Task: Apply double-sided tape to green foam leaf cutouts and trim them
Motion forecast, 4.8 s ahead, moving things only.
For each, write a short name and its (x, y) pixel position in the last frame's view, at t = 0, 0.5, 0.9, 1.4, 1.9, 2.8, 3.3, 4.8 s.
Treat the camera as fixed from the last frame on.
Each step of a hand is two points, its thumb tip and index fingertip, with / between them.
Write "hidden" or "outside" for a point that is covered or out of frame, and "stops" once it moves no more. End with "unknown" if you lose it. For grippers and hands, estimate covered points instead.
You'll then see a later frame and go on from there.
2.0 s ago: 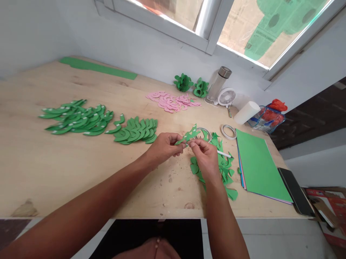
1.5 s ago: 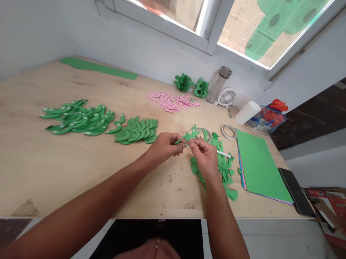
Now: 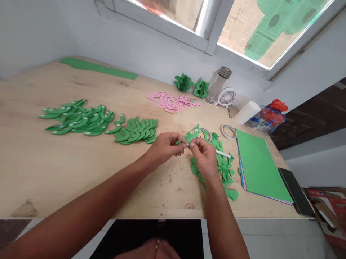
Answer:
left hand: (189, 146)/(186, 147) (189, 146)/(187, 147) (190, 145)/(186, 148) (189, 144)/(185, 148) (191, 144)/(186, 149) (184, 131)/(187, 140) (189, 141)/(189, 145) (189, 142)/(186, 147)

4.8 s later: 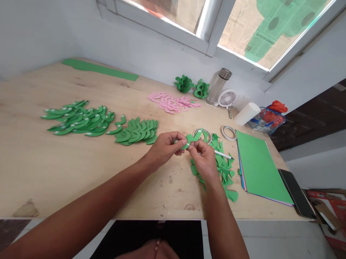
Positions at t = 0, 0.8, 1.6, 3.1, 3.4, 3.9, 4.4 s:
left hand: (190, 142)/(187, 148) (189, 143)/(187, 148) (191, 144)/(188, 148) (191, 143)/(189, 146) (191, 143)/(190, 146) (190, 142)/(190, 143) (191, 146)/(191, 142)
right hand: (189, 147)/(190, 153) (192, 144)/(194, 150) (193, 144)/(193, 149) (194, 147)/(193, 148) (194, 145)/(192, 145) (196, 143)/(196, 150) (196, 143)/(194, 150)

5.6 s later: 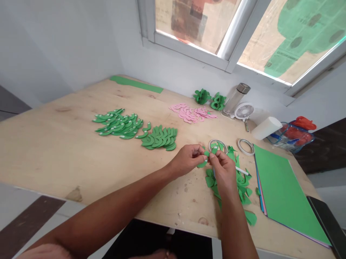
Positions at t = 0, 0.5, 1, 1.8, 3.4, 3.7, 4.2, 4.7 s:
green foam leaf cutout with tape: (207, 155) (207, 155) (207, 156) (207, 155) (205, 144) (173, 137) (153, 137) (137, 137)
left hand: (208, 159)/(205, 160) (207, 159)/(205, 160) (207, 159)/(205, 160) (206, 160)/(205, 161) (203, 150)/(200, 150) (170, 143)/(167, 141) unknown

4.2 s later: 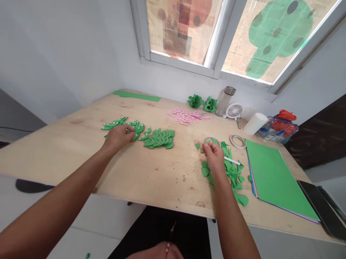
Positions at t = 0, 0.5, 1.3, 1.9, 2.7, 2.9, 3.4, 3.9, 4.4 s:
green foam leaf cutout with tape: (152, 134) (139, 136) (143, 138) stops
stack of plain green foam leaf cutouts: (161, 139) (161, 139) (161, 139) (160, 140) (165, 141) (167, 143) (171, 144) stops
right hand: (205, 144)/(202, 147) (205, 145)/(202, 147) (203, 146)/(201, 149) (202, 146)/(200, 150) (199, 148)/(197, 151) stops

